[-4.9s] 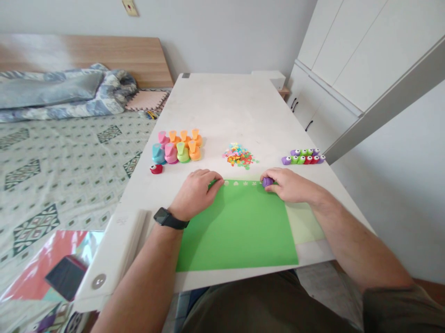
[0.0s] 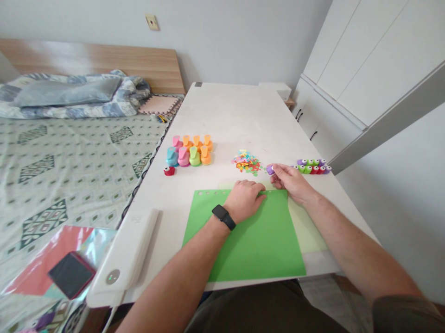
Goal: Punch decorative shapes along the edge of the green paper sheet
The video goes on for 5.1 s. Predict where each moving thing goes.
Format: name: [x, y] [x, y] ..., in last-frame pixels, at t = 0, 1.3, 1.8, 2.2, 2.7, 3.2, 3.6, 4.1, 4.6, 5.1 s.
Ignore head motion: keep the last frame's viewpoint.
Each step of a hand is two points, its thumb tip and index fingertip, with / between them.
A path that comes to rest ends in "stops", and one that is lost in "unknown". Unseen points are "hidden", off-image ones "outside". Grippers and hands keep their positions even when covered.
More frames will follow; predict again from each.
small purple craft punch: [270, 169] [177, 172] stops
small purple craft punch: [302, 162] [302, 162] [302, 162] [302, 162] [302, 162] [300, 157] [279, 174] [277, 183] stops
right hand: [273, 167]/[268, 170] [170, 176]/[179, 175] [177, 172]/[179, 171] [180, 169]/[185, 163] [299, 156]/[301, 151] [300, 157]/[302, 157] [280, 175]/[282, 173] [279, 188]/[277, 181] [279, 192]/[277, 181] [277, 192]/[275, 180]

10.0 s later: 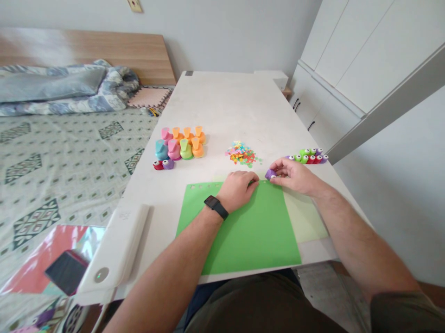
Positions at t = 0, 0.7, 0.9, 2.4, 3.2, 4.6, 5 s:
left hand: [257, 183]/[258, 184] [258, 183]/[258, 184] [258, 183]/[258, 183] [258, 183]/[259, 184] [258, 183]/[259, 184] [269, 190]/[261, 180] [278, 193]/[270, 179]
right hand: [270, 181]/[270, 171] [271, 178]/[271, 171] [271, 179]/[271, 171] [271, 187]/[264, 175] [271, 187]/[266, 178] stops

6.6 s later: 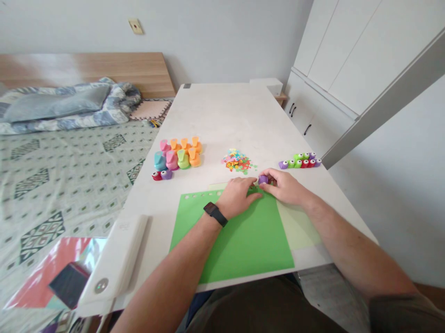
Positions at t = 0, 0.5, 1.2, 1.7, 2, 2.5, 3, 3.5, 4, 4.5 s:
small purple craft punch: [263, 179] [265, 172] [263, 172] [265, 170] [262, 168] [188, 174] [174, 174] stops
right hand: [260, 186]/[259, 180] [266, 168]/[263, 173] [266, 166]/[260, 175] [267, 165]/[262, 173] [263, 167]/[258, 169] [174, 182]/[190, 180] [168, 179]/[178, 178] [170, 178]/[172, 171] [252, 152]/[254, 143] [301, 157]/[300, 155]

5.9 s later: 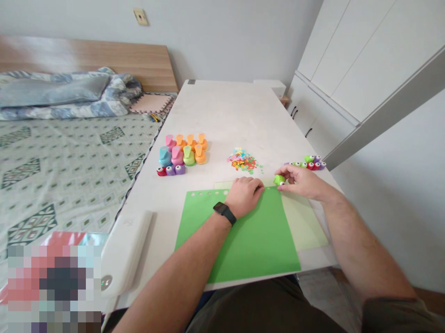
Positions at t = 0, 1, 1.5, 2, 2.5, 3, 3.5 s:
right hand: [279, 190]/[276, 177] [276, 194]/[273, 182] [275, 197]/[270, 184] stops

